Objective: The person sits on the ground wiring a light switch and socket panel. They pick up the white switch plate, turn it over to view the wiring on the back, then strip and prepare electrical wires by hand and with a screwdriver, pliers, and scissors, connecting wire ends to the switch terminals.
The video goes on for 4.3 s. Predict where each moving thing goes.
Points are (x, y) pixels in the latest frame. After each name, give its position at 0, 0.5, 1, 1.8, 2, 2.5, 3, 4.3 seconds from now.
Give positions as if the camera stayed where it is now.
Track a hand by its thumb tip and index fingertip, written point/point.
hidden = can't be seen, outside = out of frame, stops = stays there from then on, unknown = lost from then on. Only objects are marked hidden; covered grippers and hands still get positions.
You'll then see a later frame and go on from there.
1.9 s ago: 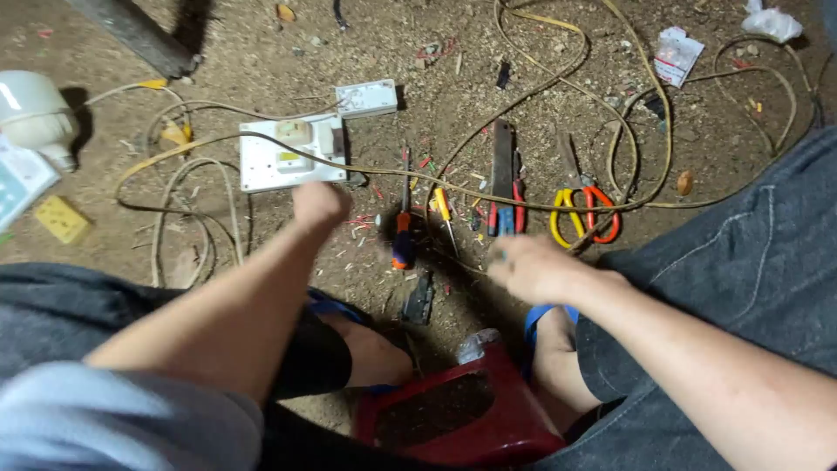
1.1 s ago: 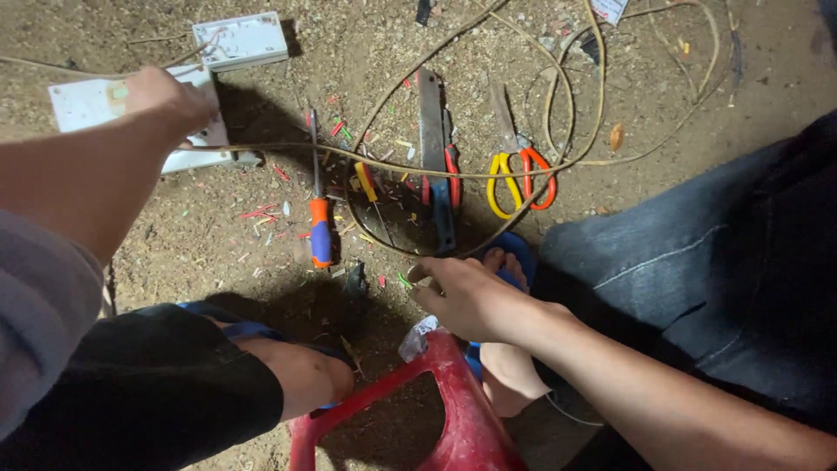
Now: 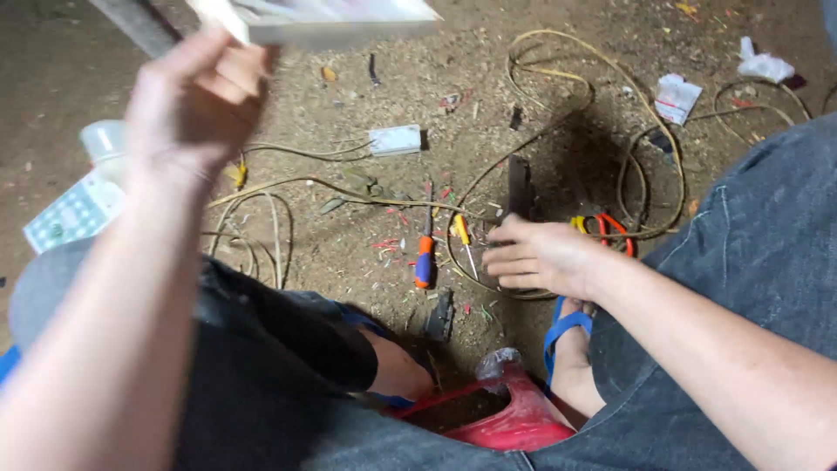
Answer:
white switch panel: (314, 18) (459, 202) (458, 262) (443, 251) (442, 259) (470, 255) (445, 260) (458, 243)
left hand: (217, 34)/(235, 25) (374, 203)/(389, 200) (388, 241)/(411, 249) (385, 241)/(387, 254) (387, 243)/(392, 254) (389, 223)/(392, 243) (392, 209)/(384, 233) (440, 205)/(429, 195)
right hand: (510, 227)/(492, 242) (576, 214)/(542, 229) (532, 253)/(524, 267) (473, 290)/(479, 232) (456, 308)/(455, 247) (492, 257)/(489, 244) (475, 259)/(465, 257) (483, 225)/(463, 237)

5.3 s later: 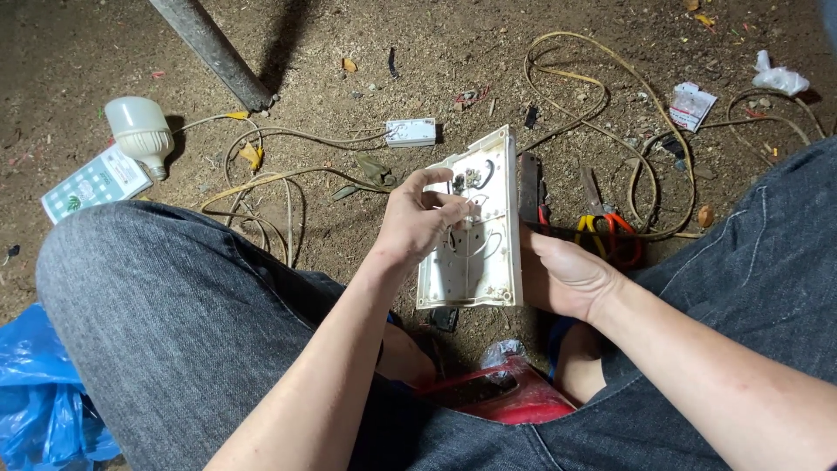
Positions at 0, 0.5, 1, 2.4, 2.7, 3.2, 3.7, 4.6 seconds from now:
white switch panel: (471, 222) (477, 216) (484, 215) (461, 207) (446, 192) (474, 212) (459, 256) (458, 199)
left hand: (473, 207)/(452, 174) (465, 216)/(443, 186) (476, 228)/(453, 191) (426, 212)/(429, 202) (401, 218)/(407, 202) (386, 178)/(372, 181) (463, 219)/(445, 222) (410, 168)/(411, 170)
right hand: (508, 220)/(479, 232) (517, 216)/(488, 225) (521, 214)/(496, 222) (504, 224)/(510, 174) (504, 216)/(511, 225) (522, 213)/(517, 210) (520, 218)/(528, 199) (510, 227)/(503, 204)

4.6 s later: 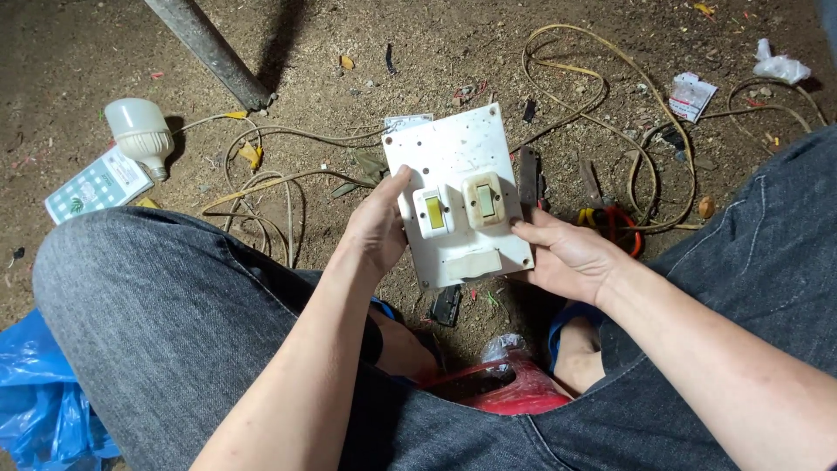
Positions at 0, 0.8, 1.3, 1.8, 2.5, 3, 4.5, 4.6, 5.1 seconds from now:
white switch panel: (458, 198) (465, 206) (475, 184) (475, 197) (484, 172) (468, 152) (467, 183) (467, 182) (469, 196)
left hand: (410, 166)/(410, 169) (421, 172)/(422, 172) (430, 157)/(435, 153) (424, 176)/(426, 171) (427, 154)/(433, 147) (413, 168)/(432, 177) (424, 165)/(423, 173) (421, 165)/(422, 172) (433, 172)/(437, 178)
right hand: (509, 225)/(503, 201) (519, 197)/(501, 197) (532, 196)/(515, 173) (529, 196)/(513, 184) (534, 185)/(511, 174) (537, 166)/(518, 166) (516, 220)/(510, 191) (516, 220)/(512, 191) (523, 213)/(509, 206)

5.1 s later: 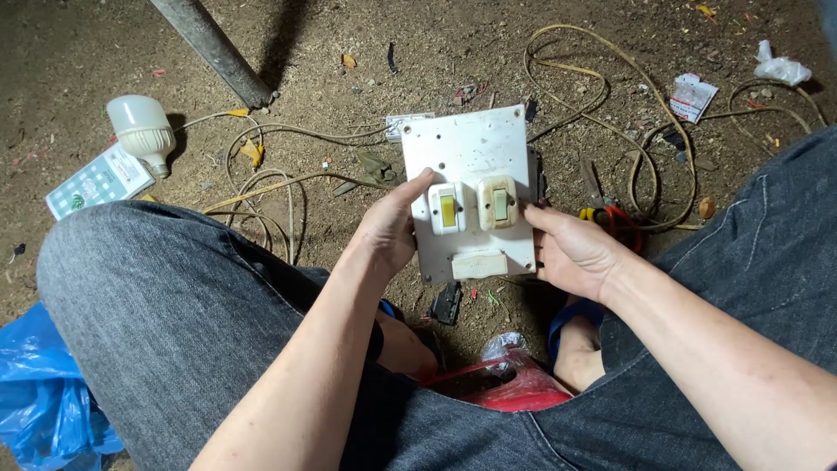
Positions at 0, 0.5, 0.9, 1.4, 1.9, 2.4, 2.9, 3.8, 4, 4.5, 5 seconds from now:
white switch panel: (471, 195) (461, 194) (467, 189) (456, 193) (468, 196) (465, 196) (470, 189) (466, 193) (473, 202) (479, 204) (486, 208)
left hand: (434, 171)/(439, 177) (426, 183)/(426, 186) (429, 174)/(432, 170) (414, 170)/(416, 179) (444, 185)/(426, 181) (444, 179)/(422, 174) (466, 191)/(436, 167) (490, 220)/(424, 179) (480, 227)/(424, 185) (486, 219)/(431, 179) (483, 203)/(433, 183)
right hand: (525, 212)/(511, 205) (515, 205)/(502, 203) (518, 209)/(507, 197) (506, 216)/(500, 198) (509, 219)/(501, 196) (513, 221)/(505, 196) (521, 215)/(522, 191) (517, 209)/(509, 191) (499, 190)/(527, 201) (505, 205)/(537, 211) (518, 190)/(523, 211)

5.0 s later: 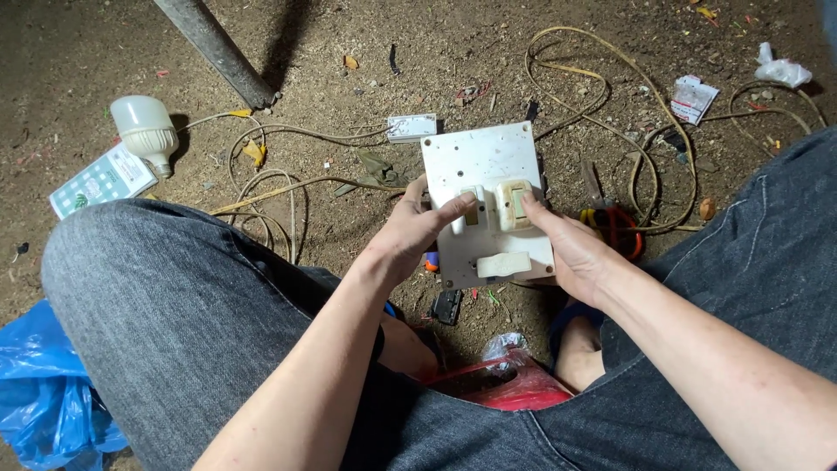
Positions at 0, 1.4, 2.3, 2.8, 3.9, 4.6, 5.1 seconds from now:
white switch panel: (487, 207) (495, 212) (524, 191) (483, 196) (478, 194) (469, 195) (484, 209)
left hand: (484, 201)/(434, 181) (443, 142)/(457, 161) (463, 174)/(453, 152) (424, 148)/(440, 174) (475, 199)/(448, 183) (464, 206)/(431, 183) (467, 214)/(431, 190)
right hand: (519, 189)/(524, 210) (533, 211)/(512, 235) (510, 219)/(494, 230) (544, 192)/(514, 215) (496, 198)/(510, 206) (496, 206)/(523, 210) (492, 211)/(523, 215)

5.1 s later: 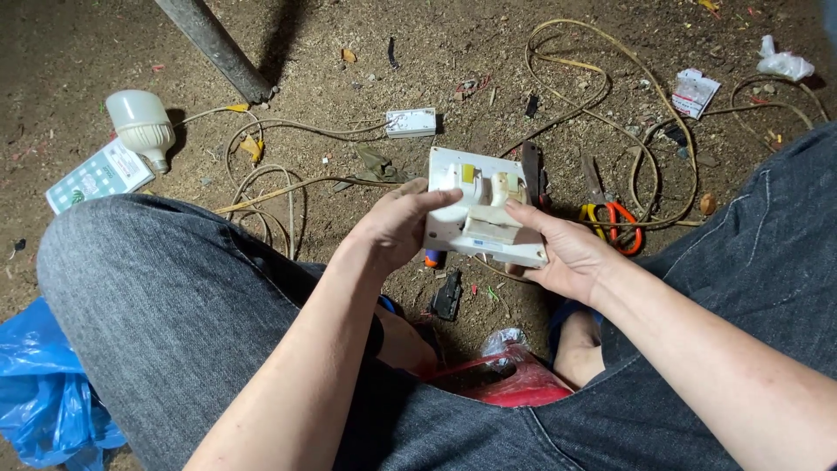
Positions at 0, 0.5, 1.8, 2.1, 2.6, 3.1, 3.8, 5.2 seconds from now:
white switch panel: (487, 207) (479, 181) (475, 169) (467, 167) (460, 162) (444, 181) (447, 185) (476, 145)
left hand: (470, 211)/(433, 188) (447, 218)/(437, 194) (393, 153)/(412, 162) (362, 136)/(390, 150) (367, 142)/(405, 143) (362, 132)/(402, 157) (420, 145)/(423, 159) (461, 165)/(455, 146)
right hand: (494, 208)/(526, 213) (487, 216)/(525, 190) (560, 155)/(533, 161) (545, 183)/(526, 177) (520, 196)/(497, 183) (513, 190)/(503, 184) (526, 198)/(542, 182) (513, 139)/(508, 151)

